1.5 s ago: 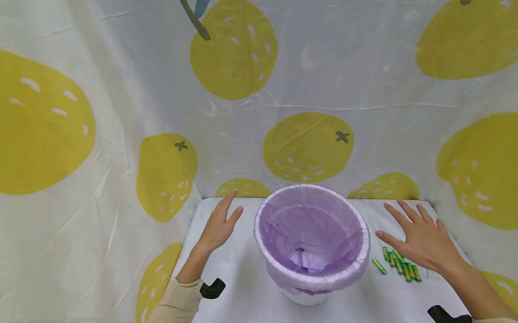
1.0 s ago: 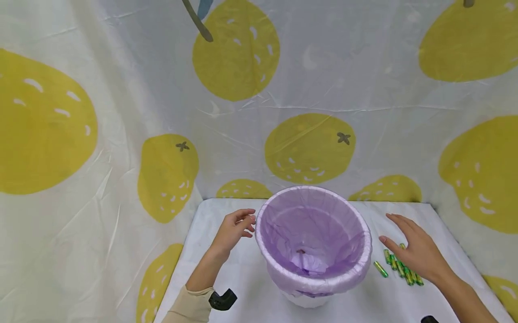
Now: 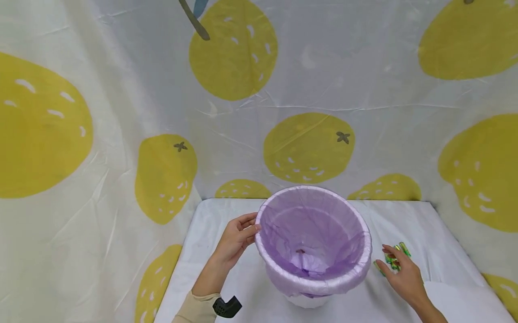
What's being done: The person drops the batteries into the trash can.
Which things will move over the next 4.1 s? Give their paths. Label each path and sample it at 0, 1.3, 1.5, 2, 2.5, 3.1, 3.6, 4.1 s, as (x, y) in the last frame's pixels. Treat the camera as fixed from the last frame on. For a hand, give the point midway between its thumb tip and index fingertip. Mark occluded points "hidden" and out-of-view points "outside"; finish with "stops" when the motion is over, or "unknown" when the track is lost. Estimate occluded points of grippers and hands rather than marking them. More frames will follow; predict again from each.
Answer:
green and gold battery: (379, 268) (384, 263) (384, 258) (387, 249) (382, 233) (381, 214) (352, 205) (329, 203)
right hand: (386, 254) (389, 264) (389, 259) (392, 250) (388, 234) (388, 217) (358, 208) (334, 206)

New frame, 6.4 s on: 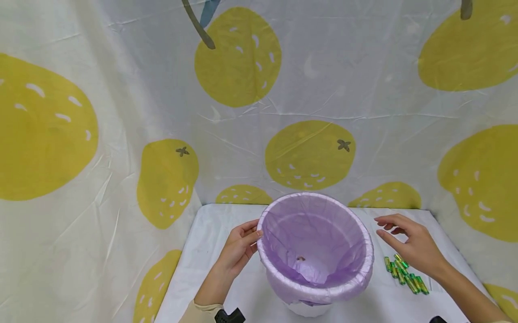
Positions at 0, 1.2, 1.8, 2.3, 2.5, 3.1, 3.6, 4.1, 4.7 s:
green and gold battery: (411, 285) (411, 285) (411, 285) (410, 283) (410, 282) (413, 280) (416, 274) (411, 262) (404, 245)
right hand: (383, 230) (422, 263) (426, 284) unknown

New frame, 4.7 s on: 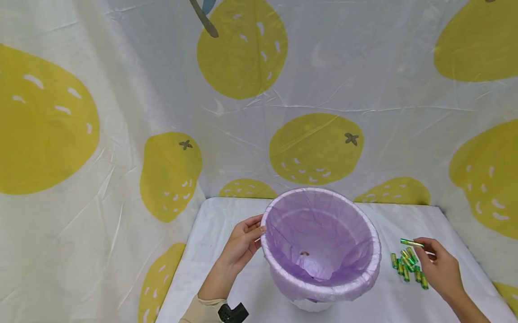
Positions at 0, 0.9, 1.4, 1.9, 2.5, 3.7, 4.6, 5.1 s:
green and gold battery: (412, 243) (402, 222) (381, 208) (356, 198) (313, 256) hidden hidden hidden
right hand: (423, 245) (413, 224) (393, 211) (365, 201) (345, 194) (385, 209) (410, 228) (418, 247)

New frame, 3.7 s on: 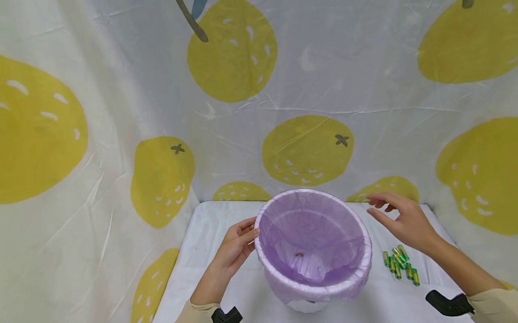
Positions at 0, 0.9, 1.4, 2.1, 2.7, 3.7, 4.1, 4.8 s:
green and gold battery: (415, 277) (415, 277) (415, 277) (415, 277) (418, 276) (421, 259) (416, 246) (397, 221)
right hand: (375, 208) (400, 226) (408, 245) (422, 271) (429, 284) (434, 261) (427, 246) (407, 223)

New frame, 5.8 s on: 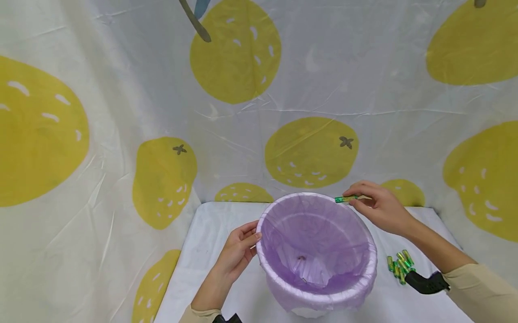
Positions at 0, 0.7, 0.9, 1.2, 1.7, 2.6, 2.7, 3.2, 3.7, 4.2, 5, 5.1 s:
green and gold battery: (346, 198) (309, 270) stops
right hand: (354, 201) (360, 198) (366, 200) (374, 204) (393, 211) (415, 225) (417, 228) (419, 244) (422, 254) (425, 272) (427, 283) (428, 283)

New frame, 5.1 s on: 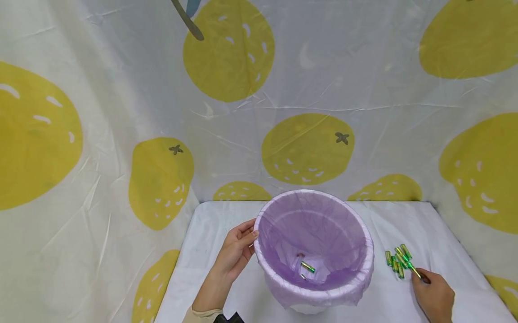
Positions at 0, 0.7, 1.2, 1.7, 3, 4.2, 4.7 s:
green and gold battery: (414, 269) (417, 269) (418, 263) (410, 249) (374, 206) (322, 194) (300, 259)
right hand: (426, 276) (429, 272) (428, 266) (421, 252) (386, 212) (332, 190) (339, 191)

